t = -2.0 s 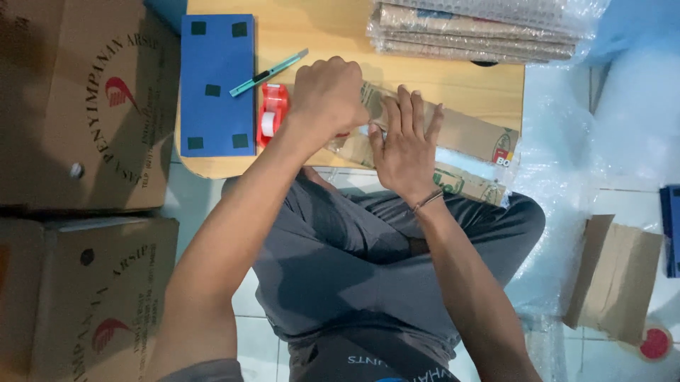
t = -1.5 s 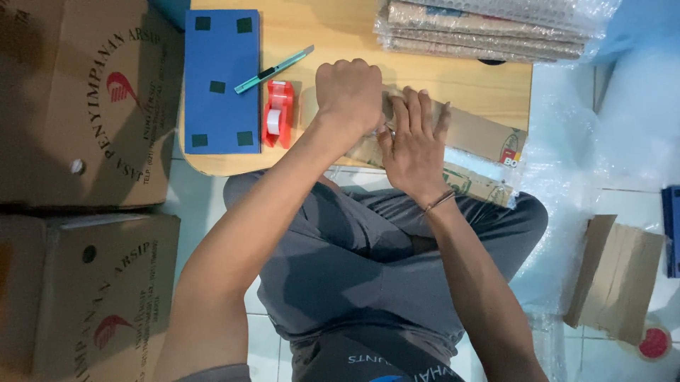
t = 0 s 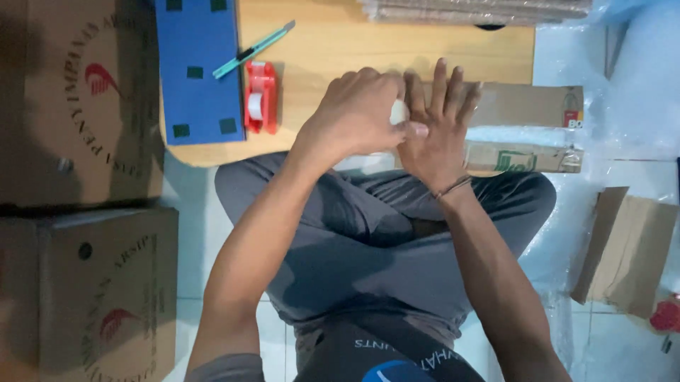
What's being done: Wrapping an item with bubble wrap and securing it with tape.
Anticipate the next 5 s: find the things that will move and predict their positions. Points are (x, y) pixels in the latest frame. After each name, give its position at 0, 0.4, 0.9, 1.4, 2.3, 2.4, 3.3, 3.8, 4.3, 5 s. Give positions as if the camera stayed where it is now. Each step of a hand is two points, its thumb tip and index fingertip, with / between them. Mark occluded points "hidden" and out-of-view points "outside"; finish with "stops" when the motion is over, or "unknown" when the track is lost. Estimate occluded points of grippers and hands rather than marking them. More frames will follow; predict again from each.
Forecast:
clear packing tape roll: (382, 112) (370, 118) (367, 117) (359, 122) stops
teal utility knife: (253, 51) (253, 51) (253, 51) (269, 46) (379, 222) (405, 221) (418, 165) (415, 178) (430, 201) (420, 160)
left hand: (414, 129)/(392, 100) (389, 118)/(375, 100) (381, 103)/(365, 104) (266, 36)/(249, 26) (377, 236)/(384, 222) (403, 243)/(407, 232) (418, 163)/(419, 160) (413, 178)/(416, 177) (428, 205)/(427, 204) (418, 154)/(419, 155)
right hand: (398, 117)/(412, 70) (409, 102)/(419, 73) (402, 105)/(404, 78) (399, 103)/(403, 85) (395, 112)/(398, 92) (397, 114)/(397, 90) (397, 106)/(396, 87) stops

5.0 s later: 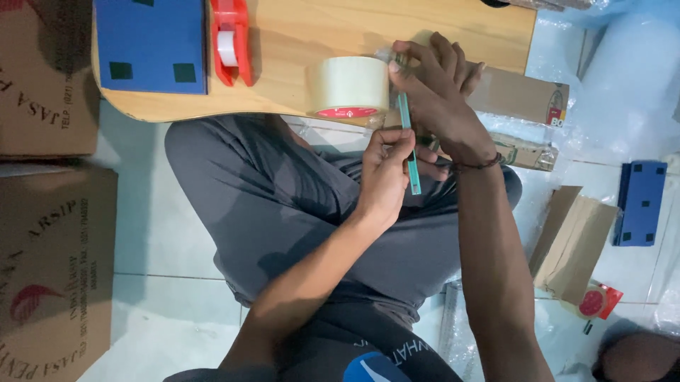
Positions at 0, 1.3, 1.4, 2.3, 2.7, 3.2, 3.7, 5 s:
clear packing tape roll: (347, 87) (347, 87) (347, 87) (347, 87) (357, 87) (306, 67) (326, 71) (344, 63)
teal utility knife: (409, 143) (408, 154) (406, 141) (390, 183) (354, 83) (222, 63) (234, 63) (275, 60)
left hand: (409, 137)/(409, 138) (403, 156)/(398, 163) (403, 140)/(401, 145) (388, 195)/(385, 196) (383, 128)/(348, 89) (304, 88)/(265, 101) (317, 78)/(277, 107) (332, 66)/(309, 97)
right hand: (393, 77)/(396, 54) (393, 74)/(397, 50) (395, 72)/(398, 49) (389, 73)/(402, 50) (397, 71)/(408, 51) (394, 96)/(416, 47) (429, 92)/(504, 57) (368, 97)/(390, 31)

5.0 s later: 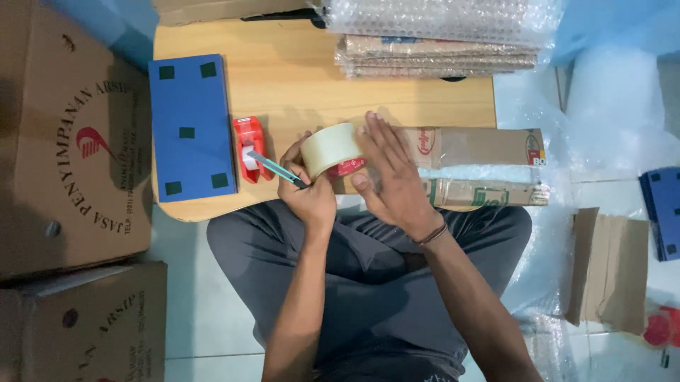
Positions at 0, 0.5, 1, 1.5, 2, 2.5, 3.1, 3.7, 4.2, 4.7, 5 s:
clear packing tape roll: (334, 151) (341, 148) (345, 147) (280, 73) (278, 67) (289, 71) stops
teal utility knife: (277, 170) (283, 166) (276, 148) (224, 26) outside (323, 134) (348, 138) stops
flat cardboard-wrapped package: (457, 167) (457, 167) (457, 167) (457, 167) (461, 178) (438, 183) (450, 181) stops
bubble wrap sheet: (544, 212) (544, 212) (544, 212) (544, 212) (544, 212) (544, 212) (544, 212) (544, 212) (560, 222) (571, 221) (597, 232)
left hand: (323, 158)/(310, 184) (332, 147)/(314, 181) (343, 160)/(306, 176) (271, 52)/(241, 65) (260, 42)/(241, 49) (336, 136)/(318, 147) (390, 162)/(382, 145) (430, 194)/(429, 158) (435, 273)/(446, 250) (460, 306)/(471, 283) (535, 340)/(539, 308)
right hand: (351, 175)/(354, 127) (391, 123)/(391, 102) (356, 173)/(405, 97) (443, 191)/(487, 144) (434, 191)/(467, 157) (438, 200)/(458, 171) (536, 250)/(544, 245) (504, 275)/(536, 278) (522, 298)/(529, 312) (569, 285)/(569, 286) (586, 304)/(619, 308)

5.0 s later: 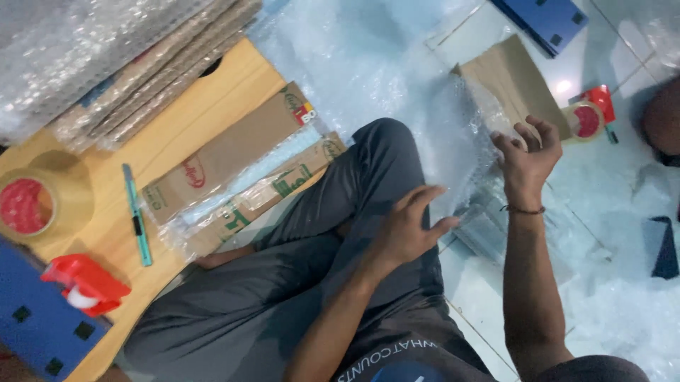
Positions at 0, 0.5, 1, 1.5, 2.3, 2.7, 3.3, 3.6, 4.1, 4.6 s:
bubble wrap sheet: (409, 101) (459, 99) (532, 128) (520, 153) (496, 141) (455, 129) (344, 104) (280, 127) (229, 98) (317, 120)
left hand: (453, 222)/(444, 189) (460, 192)/(459, 154) (550, 242)/(544, 236) (464, 273)/(471, 272) (375, 319)/(375, 260) (373, 193)/(330, 131) (222, 247)/(224, 269) (62, 146)/(104, 173) outside/(5, 33) (342, 96)/(374, 7)
right hand: (499, 140)/(527, 121) (540, 166)/(565, 131) (598, 98)/(518, 78) (592, 66)/(491, 48) (639, 89)/(567, 5) (582, 59)/outside (464, 18)/outside outside outside outside

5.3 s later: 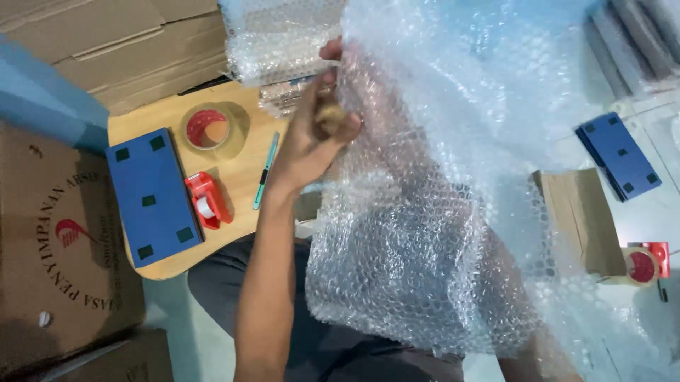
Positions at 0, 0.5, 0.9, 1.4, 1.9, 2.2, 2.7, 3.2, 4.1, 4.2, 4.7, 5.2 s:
flat cardboard-wrapped package: (356, 183) (356, 183) (356, 183) (356, 183) (356, 183) (351, 178) (258, 228) (140, 303) (377, 175) (372, 173) (357, 167) (355, 166)
bubble wrap sheet: (441, 180) (421, 156) (383, 121) (374, 122) (400, 128) (407, 124) (380, 125) (360, 127) (366, 120) stops
left hand: (362, 125)/(333, 70) (332, 91)/(313, 70) (293, 68)/(262, 27) (276, 112)/(271, 86) (322, 203)/(309, 148) (316, 226)/(318, 154) (234, 303)/(242, 200) (35, 296)/(64, 303) (316, 218)/(339, 157) (315, 216)/(337, 156) (308, 214)/(319, 156) (311, 217)/(318, 157)
right hand: (516, 20)/(538, 12) (522, 38)/(492, 27) (503, 94)/(459, 74) (461, 120)/(461, 91) (499, 109)/(500, 78) (507, 103)/(511, 73) (466, 109)/(472, 82) (435, 143)/(423, 114) (423, 140)/(427, 111) (432, 132)/(433, 111) (401, 211)/(429, 150) (393, 215)/(389, 208)

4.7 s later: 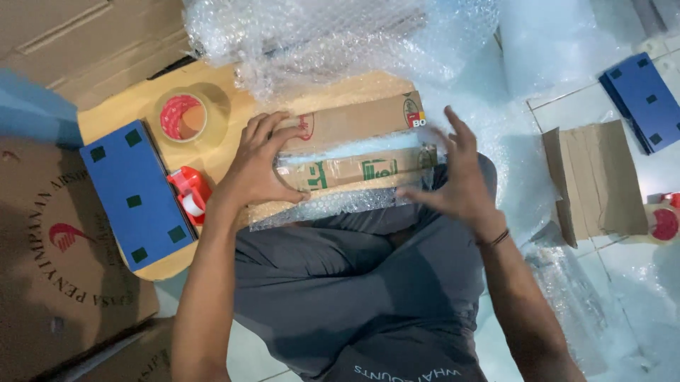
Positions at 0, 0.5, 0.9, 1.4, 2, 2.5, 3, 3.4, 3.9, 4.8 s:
flat cardboard-wrapped package: (348, 146) (347, 146) (351, 155) (349, 152) (349, 150) (348, 153) (340, 160) (344, 160) (342, 161) (338, 160)
bubble wrap sheet: (356, 85) (356, 85) (356, 85) (355, 98) (360, 101) (358, 102) (353, 101) (356, 102) (352, 103) (352, 97)
left hand: (301, 200)/(306, 135) (304, 204)/(305, 136) (307, 210)/(309, 145) (306, 205)/(306, 142) (306, 202)/(303, 142) (316, 242)/(320, 193) (305, 192)/(308, 192) (287, 200)/(289, 185) (294, 196)/(289, 197) (292, 184)/(287, 177)
right hand: (401, 189)/(429, 120) (392, 192)/(388, 186) (402, 198)/(397, 193) (412, 196)/(403, 196) (402, 200)/(397, 191) (397, 199)/(391, 193) (393, 172)/(392, 160) (389, 163)/(388, 148) (386, 180)/(394, 163) (388, 174)/(389, 154)

